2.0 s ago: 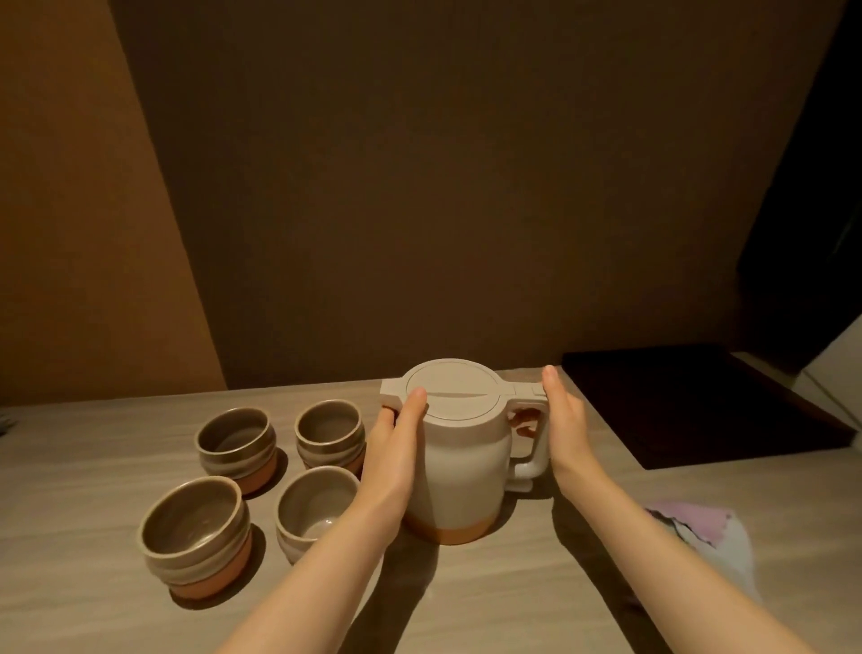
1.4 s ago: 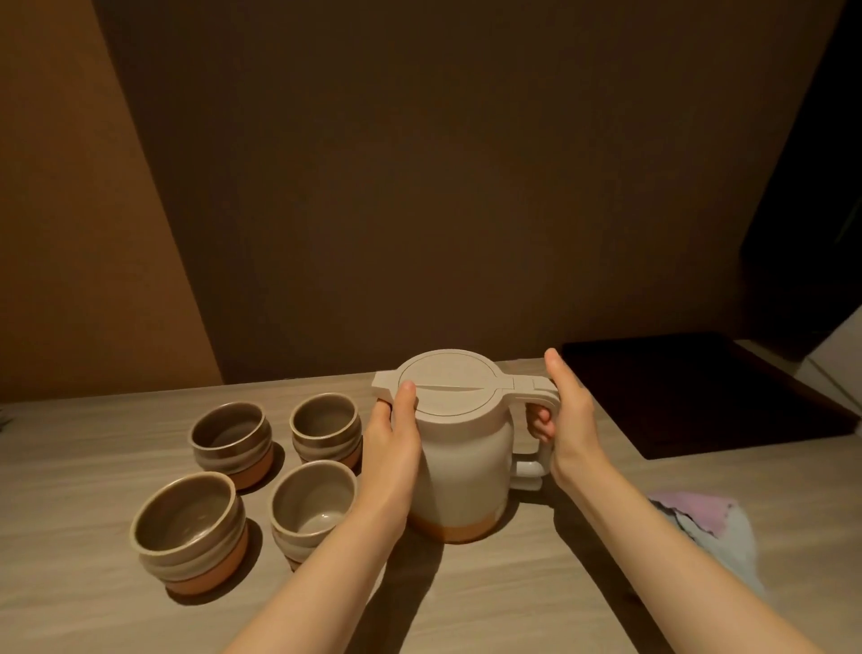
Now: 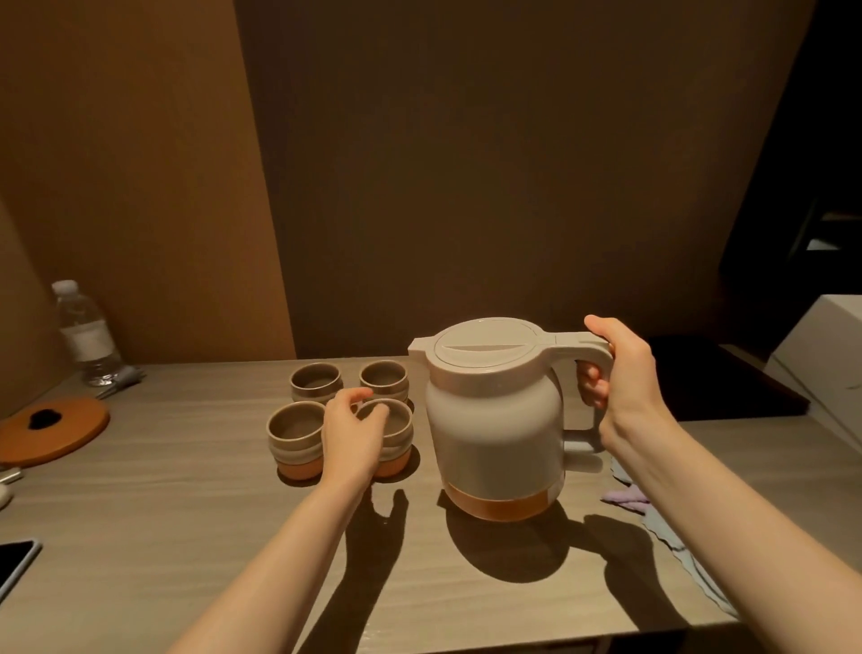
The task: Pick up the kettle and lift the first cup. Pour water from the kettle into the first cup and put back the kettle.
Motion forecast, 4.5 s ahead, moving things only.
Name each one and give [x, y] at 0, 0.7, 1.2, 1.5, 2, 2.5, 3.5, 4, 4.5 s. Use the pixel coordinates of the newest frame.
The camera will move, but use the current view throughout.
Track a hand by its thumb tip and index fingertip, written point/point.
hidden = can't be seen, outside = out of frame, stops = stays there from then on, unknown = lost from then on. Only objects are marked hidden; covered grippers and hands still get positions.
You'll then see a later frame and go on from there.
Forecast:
white kettle with orange base: [496, 422] [492, 428] [490, 423] [494, 425] [492, 438] [492, 468] [488, 484] [483, 482] [480, 482]
ribbed ceramic cup: [388, 437] [383, 434] [384, 435] [374, 417] [364, 385] [369, 408] [365, 437] [362, 444] [362, 449]
left hand: [382, 402]/[372, 387] [417, 451]/[368, 409] [417, 451]/[367, 410] [408, 436]/[352, 390] [391, 427]/[354, 349] [387, 458]/[365, 372] [385, 483]/[365, 399] [384, 492]/[360, 408] [386, 498]/[357, 414]
right hand: [588, 317]/[576, 354] [575, 342]/[565, 367] [575, 330]/[566, 360] [583, 322]/[575, 359] [584, 320]/[577, 361] [567, 343]/[567, 390] [544, 357]/[552, 404] [534, 356]/[540, 400] [527, 355]/[533, 400]

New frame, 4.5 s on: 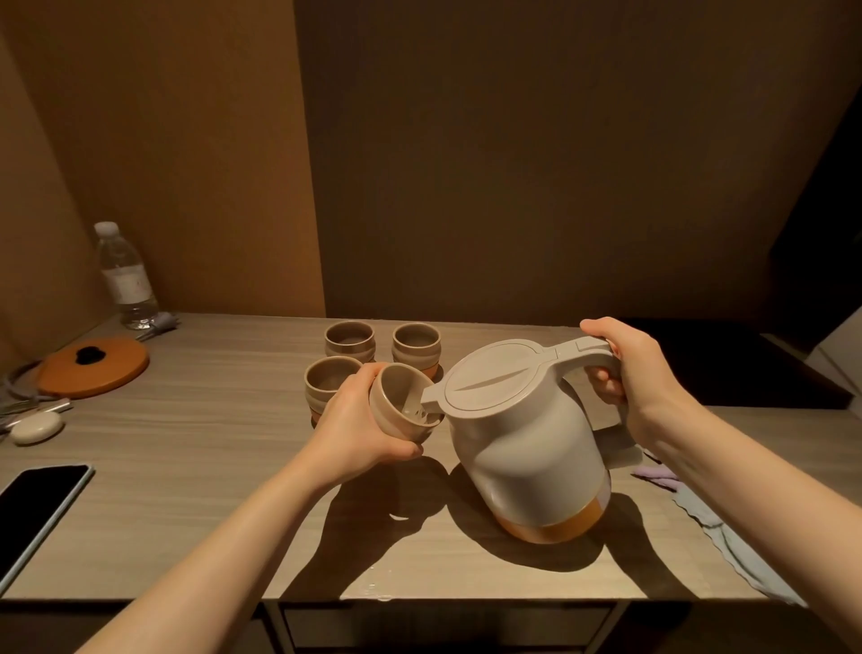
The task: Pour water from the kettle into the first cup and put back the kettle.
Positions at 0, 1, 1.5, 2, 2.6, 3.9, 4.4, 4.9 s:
white kettle with orange base: [525, 442] [527, 439] [524, 436] [524, 434] [529, 432] [531, 414] [531, 403] [525, 400]
ribbed ceramic cup: [403, 403] [404, 408] [400, 410] [399, 411] [406, 410] [437, 380] stops
left hand: [426, 451]/[399, 369] [431, 451]/[400, 371] [429, 452]/[397, 374] [432, 453]/[396, 375] [438, 453]/[401, 375] [463, 413]/[411, 361] [453, 412]/[407, 367] [451, 420]/[403, 369]
right hand: [582, 320]/[587, 365] [579, 314]/[589, 359] [573, 311]/[582, 356] [571, 311]/[578, 354] [575, 308]/[580, 349] [614, 322]/[608, 350] [608, 321]/[602, 348] [604, 315]/[598, 342]

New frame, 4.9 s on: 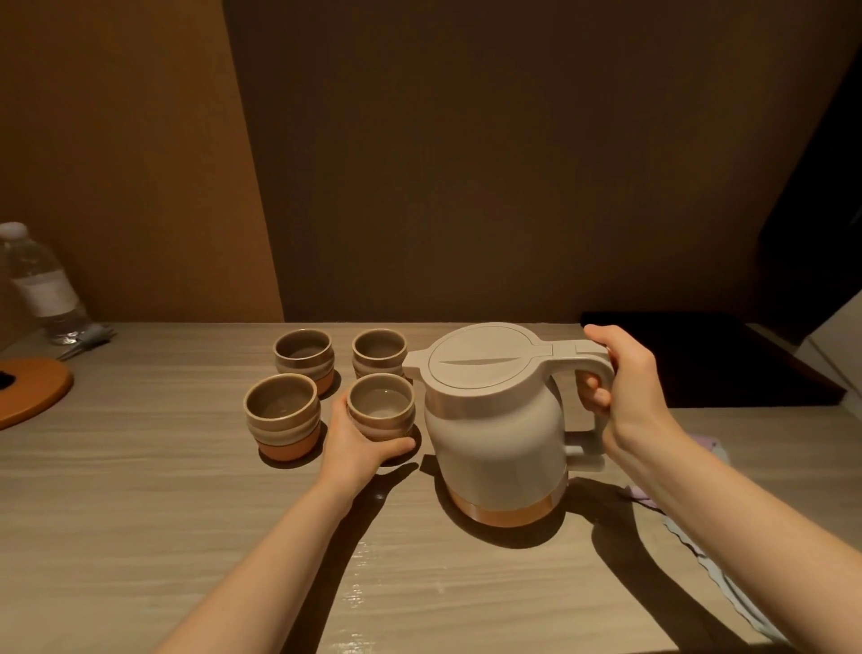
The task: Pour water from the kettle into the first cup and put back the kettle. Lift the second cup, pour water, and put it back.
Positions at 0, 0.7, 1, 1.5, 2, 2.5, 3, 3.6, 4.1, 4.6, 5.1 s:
white kettle with orange base: [496, 427] [472, 455] [461, 454] [461, 452] [465, 458] [463, 479] [477, 506] [491, 516] stops
ribbed ceramic cup: [284, 417] [284, 417] [283, 414] [285, 412] [278, 418] [285, 431] [318, 444] [340, 442] [351, 454] [353, 462] [351, 463]
left hand: [416, 444]/[362, 386] [294, 422]/[278, 398] [313, 433]/[236, 394] [328, 432]/[258, 394] [321, 438]/[255, 397] [332, 466]/[260, 396] [355, 503]/[301, 401] [363, 508]/[324, 395] [373, 515]/[336, 403] [370, 523]/[340, 402] [369, 527]/[339, 407]
right hand: [586, 325]/[579, 358] [567, 335]/[561, 372] [556, 338]/[551, 377] [552, 341]/[548, 381] [560, 341]/[556, 383] [572, 343]/[569, 388] [590, 356]/[590, 405] [582, 361]/[591, 422] [572, 357]/[582, 421] [563, 356]/[566, 418] [553, 353]/[560, 417]

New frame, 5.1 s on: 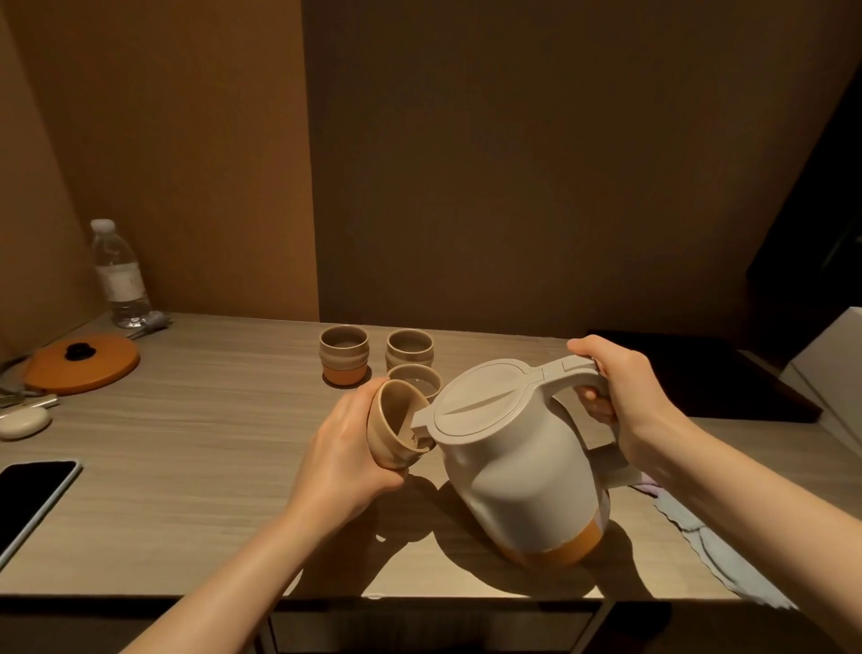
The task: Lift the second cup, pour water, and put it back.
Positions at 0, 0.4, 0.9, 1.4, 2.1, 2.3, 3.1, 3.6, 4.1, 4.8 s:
left hand: [410, 477]/[391, 377] [411, 477]/[390, 386] [412, 480]/[390, 390] [410, 478]/[386, 388] [414, 479]/[387, 392] [416, 478]/[387, 390] [415, 477]/[386, 391] [418, 478]/[386, 393] stops
right hand: [567, 339]/[572, 385] [564, 336]/[568, 380] [557, 336]/[563, 378] [552, 332]/[557, 373] [548, 330]/[554, 371] [547, 328]/[554, 369] stops

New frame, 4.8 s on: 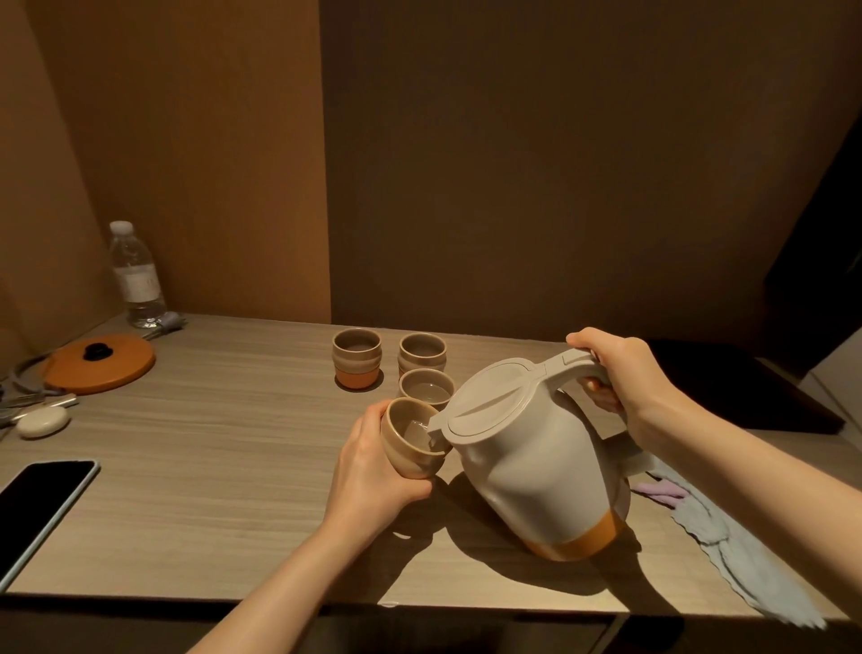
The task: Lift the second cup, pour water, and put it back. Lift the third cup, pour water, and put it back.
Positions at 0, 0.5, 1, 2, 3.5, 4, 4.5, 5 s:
white kettle with orange base: [532, 460] [521, 453] [520, 437] [525, 425] [529, 425] [531, 423] [535, 415] [531, 429]
ribbed ceramic cup: [414, 438] [406, 427] [410, 402] [355, 397] [372, 396] stops
ribbed ceramic cup: [423, 351] [423, 351] [423, 351] [423, 351] [430, 349] [429, 354] [428, 349] [429, 303]
left hand: [439, 484]/[403, 404] [443, 470]/[394, 394] [455, 441]/[393, 367] [392, 419]/[335, 379] [439, 359]/[408, 332] [445, 370]/[410, 338] [445, 363]/[411, 332] [448, 322]/[411, 273]
right hand: [567, 334]/[572, 373] [588, 340]/[594, 379] [610, 334]/[604, 369] [611, 349]/[606, 370] [600, 349]/[599, 370] [601, 345]/[608, 381] [592, 335]/[605, 392] [590, 353]/[607, 392]

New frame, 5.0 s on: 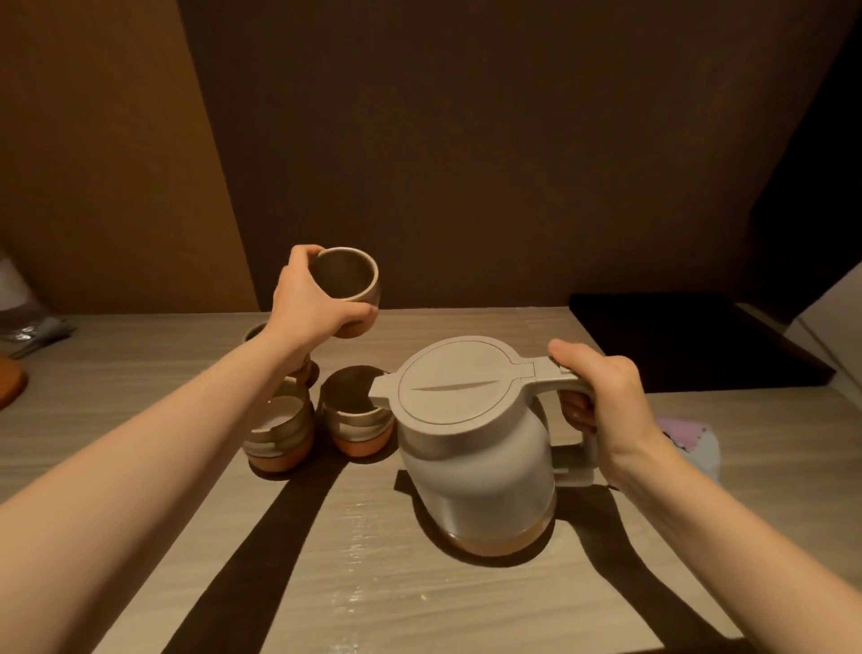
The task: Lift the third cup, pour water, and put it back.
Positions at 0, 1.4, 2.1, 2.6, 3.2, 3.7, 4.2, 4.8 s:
white kettle with orange base: [475, 449] [448, 500] [436, 497] [427, 497] [412, 497] [406, 499] stops
ribbed ceramic cup: [345, 287] [292, 497] [281, 462] [282, 455] [268, 465] [263, 470] [262, 472] [257, 477]
left hand: [375, 308]/[324, 248] [340, 529]/[275, 446] [328, 512]/[271, 421] [324, 504]/[272, 413] [311, 512]/[257, 423] [307, 518]/[250, 429] [304, 521]/[246, 431] [305, 524]/[245, 437]
right hand: [546, 341]/[569, 394] [517, 357]/[535, 422] [489, 350]/[509, 409] [474, 343]/[488, 408] [433, 338]/[457, 402] [417, 336]/[447, 402] [409, 337]/[442, 402] [401, 338]/[444, 397]

